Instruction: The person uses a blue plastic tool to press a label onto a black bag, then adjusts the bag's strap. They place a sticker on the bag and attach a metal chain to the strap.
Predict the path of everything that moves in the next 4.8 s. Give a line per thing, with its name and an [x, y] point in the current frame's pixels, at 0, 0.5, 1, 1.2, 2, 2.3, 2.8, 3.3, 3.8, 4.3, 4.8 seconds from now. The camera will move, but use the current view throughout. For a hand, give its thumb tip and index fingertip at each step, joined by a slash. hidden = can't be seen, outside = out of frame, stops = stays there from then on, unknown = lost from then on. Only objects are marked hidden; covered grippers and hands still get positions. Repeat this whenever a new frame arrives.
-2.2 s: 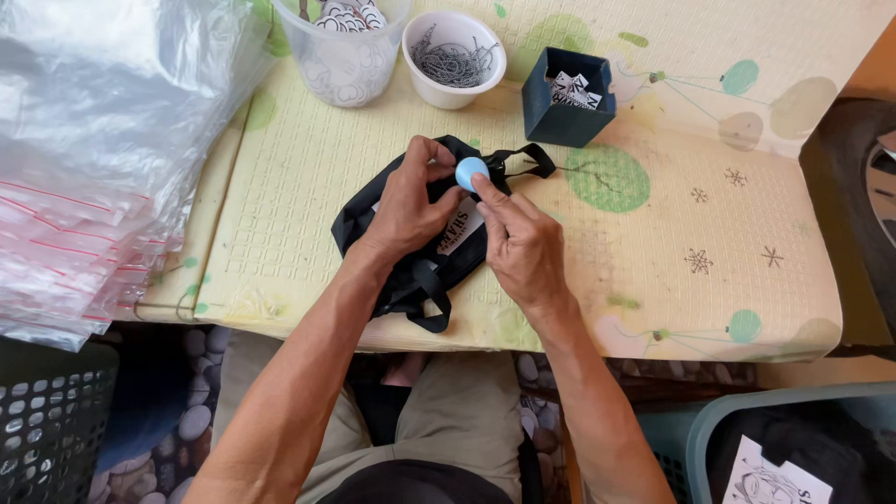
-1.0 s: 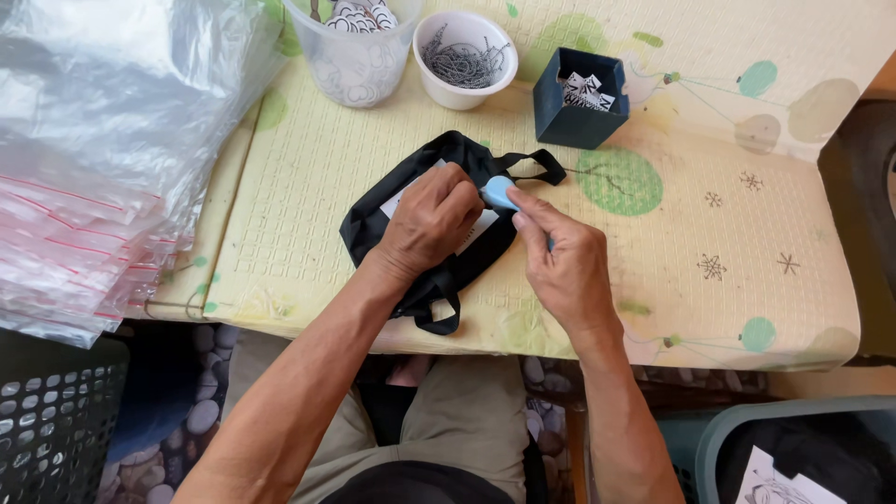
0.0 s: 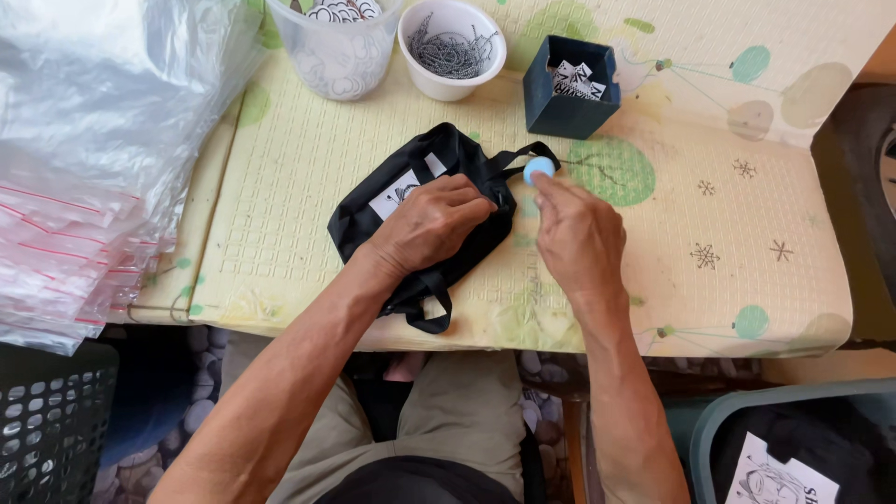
light blue plastic brush tool: [546, 188] [540, 201] [497, 182] [494, 181] [498, 215] [499, 217] [503, 268] [407, 269] [401, 272] [417, 303] [409, 304]
left hand: [489, 207]/[478, 224] [484, 185]/[490, 172] [459, 162]/[468, 155] [457, 160]/[465, 153] [382, 100]/[410, 86] [414, 287]/[409, 274] [402, 234]/[400, 239] [389, 225]/[390, 233] [383, 229]/[373, 230] [385, 229]/[382, 221] [383, 224]/[380, 219]
right hand: [542, 196]/[531, 177] [537, 220]/[541, 188] [500, 195]/[494, 165] [487, 196]/[479, 166] [493, 233]/[494, 203] [491, 231]/[492, 202] [500, 301]/[508, 261] [414, 289]/[396, 259] [404, 295]/[391, 262] [426, 323]/[417, 285] [414, 327]/[404, 287]

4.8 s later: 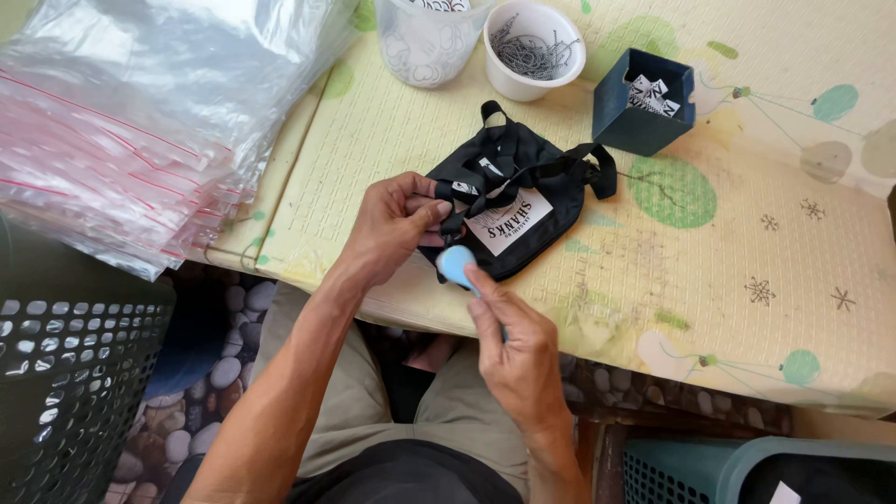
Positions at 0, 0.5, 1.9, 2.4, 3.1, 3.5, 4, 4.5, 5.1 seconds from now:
small black bag with white label and strap: [501, 199] [495, 200] [529, 176] stops
light blue plastic brush tool: [470, 281] [484, 268] [464, 251] [473, 253] [473, 278] [454, 257] [476, 262] [465, 249] [468, 242]
left hand: [450, 206]/[448, 201] [468, 267]/[452, 235] [423, 240]/[398, 221] [411, 253]/[392, 222] [413, 246]/[397, 217] [414, 249]/[391, 218] [428, 264]/[439, 248] [433, 231]/[439, 217] [426, 225]/[432, 212]
right hand: [472, 304]/[469, 265] [485, 287]/[477, 258] [465, 268]/[458, 232] [474, 266]/[466, 237] [477, 288]/[461, 261] [456, 269]/[449, 238] [482, 275]/[472, 245] [471, 270]/[462, 236] [473, 257]/[463, 224]

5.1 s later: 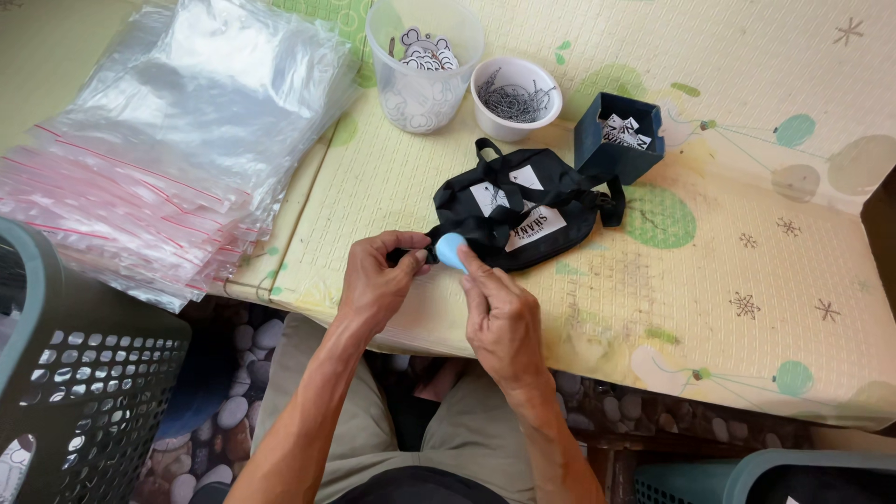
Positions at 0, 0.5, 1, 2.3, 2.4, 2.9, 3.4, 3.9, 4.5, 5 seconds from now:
light blue plastic brush tool: [462, 265] [485, 259] [463, 263] [489, 263] [485, 265] [465, 275] [491, 272] [463, 272] [460, 281] [476, 264]
left hand: [424, 252]/[429, 240] [420, 252]/[432, 239] [434, 265]/[432, 250] [427, 259]/[417, 253] [424, 261]/[410, 250] [418, 266]/[407, 253] [414, 257]/[434, 236] [424, 257]/[440, 250] [422, 260]/[435, 246] [421, 264]/[410, 237]
right hand: [467, 278]/[457, 248] [500, 269]/[484, 246] [466, 276]/[453, 248] [490, 275]/[487, 247] [492, 278]/[486, 250] [469, 286]/[456, 257] [495, 287]/[489, 257] [468, 285]/[457, 259] [464, 293]/[454, 264] [477, 280]/[469, 251]

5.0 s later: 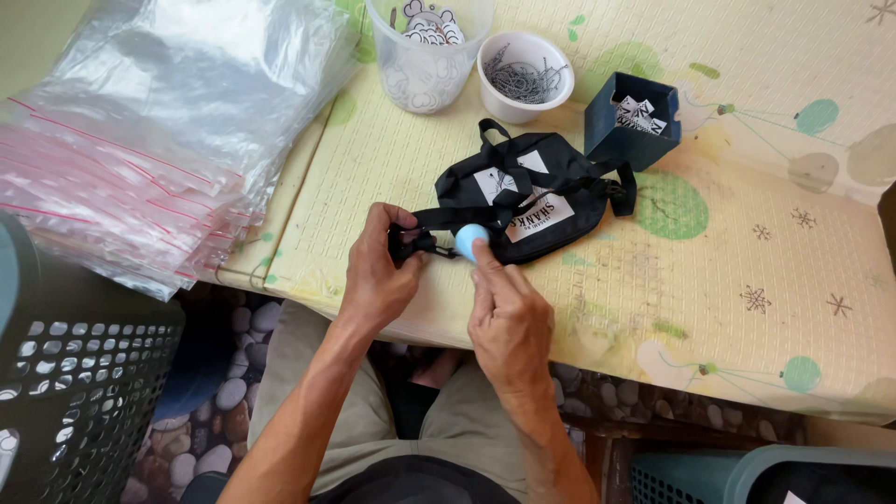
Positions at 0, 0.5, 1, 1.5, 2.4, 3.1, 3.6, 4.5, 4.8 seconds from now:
light blue plastic brush tool: [480, 256] [476, 273] [477, 290] [674, 260] [667, 263] [666, 268] [667, 267] [657, 259] [658, 261]
left hand: [422, 254]/[411, 226] [420, 251]/[409, 224] [422, 252]/[411, 225] [413, 243]/[406, 220] [424, 232]/[388, 192] [404, 240]/[390, 193] [414, 237]/[391, 192] [432, 252]/[402, 197] [434, 256]/[401, 195]
right hand: [481, 274]/[473, 242] [476, 289]/[464, 257] [475, 304]/[461, 272] [659, 260]/[678, 249] [649, 270]/[668, 258] [645, 272]/[671, 266] [642, 269]/[674, 265] [648, 274]/[658, 265] [651, 275]/[661, 267]

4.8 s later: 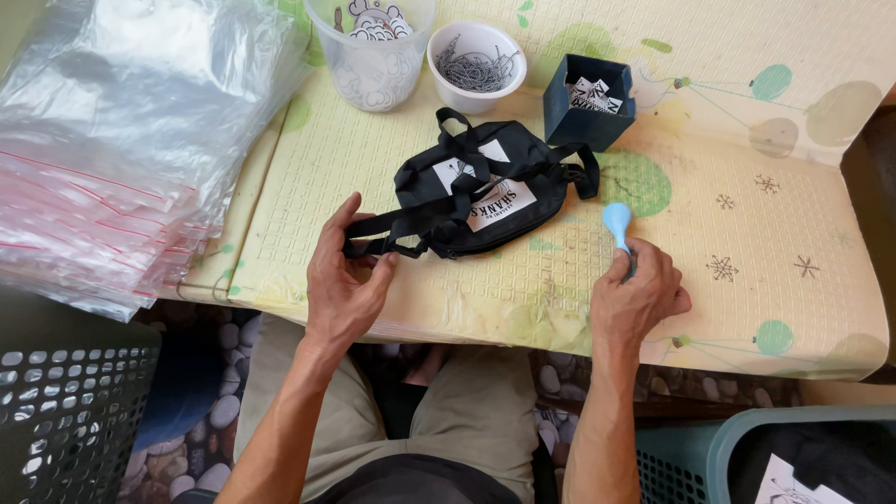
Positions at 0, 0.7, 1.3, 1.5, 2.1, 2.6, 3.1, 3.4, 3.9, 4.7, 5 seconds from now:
left hand: [393, 253]/[354, 195] [386, 245]/[340, 192] [385, 244]/[344, 193] [382, 259]/[353, 190] [463, 225]/[445, 208] [456, 244]/[451, 239] [460, 269]/[458, 267] [505, 323]/[498, 324] [478, 326]/[461, 294] [492, 229]/[486, 232] [499, 216]/[490, 222]
right hand: [616, 254]/[625, 246] [608, 251]/[628, 241] [459, 269]/[466, 262] [520, 237]/[517, 233] [541, 212]/[538, 201] [600, 205]/[578, 191] [540, 266]/[584, 227] [537, 298]/[488, 254] [526, 315]/[557, 336] [570, 271]/[578, 265] [561, 277]/[550, 269]

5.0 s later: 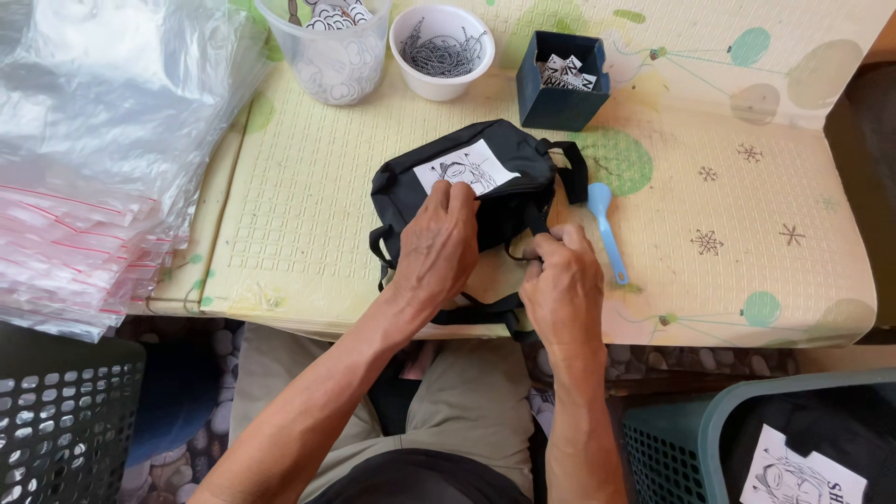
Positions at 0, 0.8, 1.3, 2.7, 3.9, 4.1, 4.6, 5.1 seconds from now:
left hand: [472, 202]/[464, 210] [487, 222]/[479, 222] [491, 224]/[480, 223] [475, 234]/[478, 234] [472, 231]/[473, 229] [472, 235]/[471, 221] [469, 236]/[476, 222] [467, 230]/[471, 220]
right hand: [541, 261]/[529, 254] [506, 234]/[504, 227] [514, 236]/[531, 227] [526, 266]/[508, 234] [522, 222]/[526, 218] [508, 232]/[507, 227] [506, 222]/[514, 218] [495, 235]/[493, 240]

